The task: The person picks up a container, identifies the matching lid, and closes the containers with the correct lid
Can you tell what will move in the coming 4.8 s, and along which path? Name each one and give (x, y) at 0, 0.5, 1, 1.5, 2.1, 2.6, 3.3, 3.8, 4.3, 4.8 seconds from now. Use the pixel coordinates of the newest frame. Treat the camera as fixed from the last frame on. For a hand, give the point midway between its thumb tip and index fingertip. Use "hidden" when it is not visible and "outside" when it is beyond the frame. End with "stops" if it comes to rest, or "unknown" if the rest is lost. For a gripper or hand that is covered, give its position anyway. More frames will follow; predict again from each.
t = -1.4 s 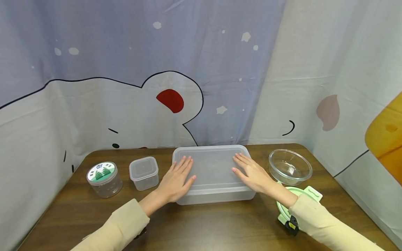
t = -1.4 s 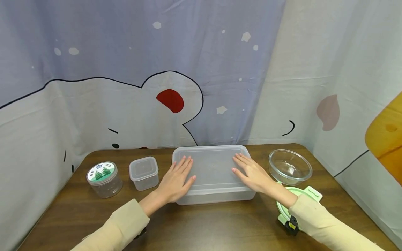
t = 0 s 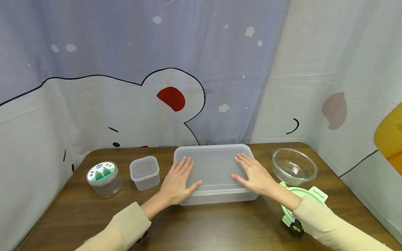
large translucent rectangular container with lid: (215, 173) (215, 173) (215, 173) (215, 173) (214, 173) (210, 171) (204, 161) stops
right hand: (233, 166) (233, 166) (233, 166) (233, 165) (235, 163) (231, 160) (237, 159) (250, 156) (273, 151) (296, 146)

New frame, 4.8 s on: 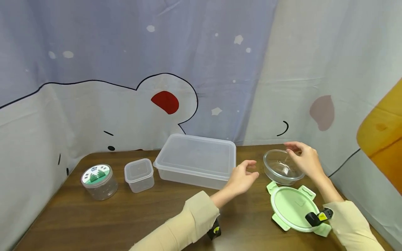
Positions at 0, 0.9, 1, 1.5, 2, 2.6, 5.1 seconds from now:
round clear glass bowl: (283, 167) (283, 167) (282, 167) (272, 171) (268, 176) (268, 178) (272, 184)
round light green lid with four locking flaps: (295, 208) (295, 208) (295, 208) (295, 208) (295, 208) (295, 208) (316, 215)
left hand: (256, 167) (255, 173) (254, 173) (251, 174) (251, 175) (251, 181) (277, 202)
right hand: (284, 147) (297, 159) (296, 160) (284, 160) (280, 168) (284, 171) (341, 208)

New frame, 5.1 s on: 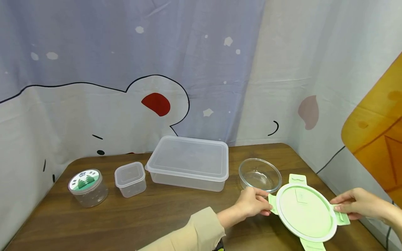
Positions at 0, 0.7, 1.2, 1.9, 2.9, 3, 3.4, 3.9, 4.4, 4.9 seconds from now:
round light green lid with four locking flaps: (306, 212) (280, 159) (271, 144) (261, 163) (262, 171) (261, 170) (261, 172) stops
left hand: (270, 200) (248, 155) (244, 143) (245, 156) (243, 175) stops
right hand: (330, 203) (305, 155) (295, 144) (284, 161) (279, 167) stops

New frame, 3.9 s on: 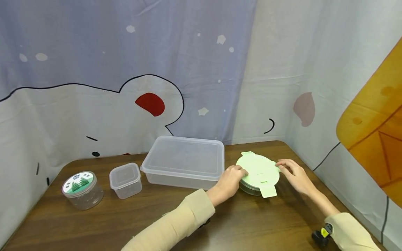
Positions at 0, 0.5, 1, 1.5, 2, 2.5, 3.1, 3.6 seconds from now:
left hand: (240, 174) (240, 174) (240, 174) (242, 174) (246, 172) (264, 171) stops
right hand: (276, 164) (274, 165) (274, 165) (275, 167) (277, 171) (263, 150) (254, 154) (254, 156)

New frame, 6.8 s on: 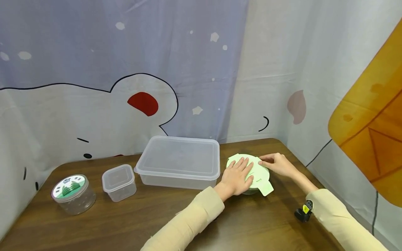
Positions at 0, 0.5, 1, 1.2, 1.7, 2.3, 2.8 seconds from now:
round clear glass bowl: (251, 191) (251, 191) (251, 191) (251, 191) (251, 191) (260, 189) (263, 192)
right hand: (258, 159) (257, 159) (256, 160) (257, 160) (255, 159) (252, 157) (250, 156)

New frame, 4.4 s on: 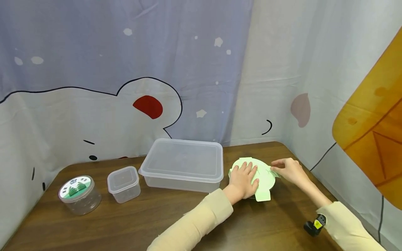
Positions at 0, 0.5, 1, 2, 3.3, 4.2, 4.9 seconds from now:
right hand: (269, 165) (267, 168) (266, 168) (267, 168) (262, 166) (257, 161) (257, 160)

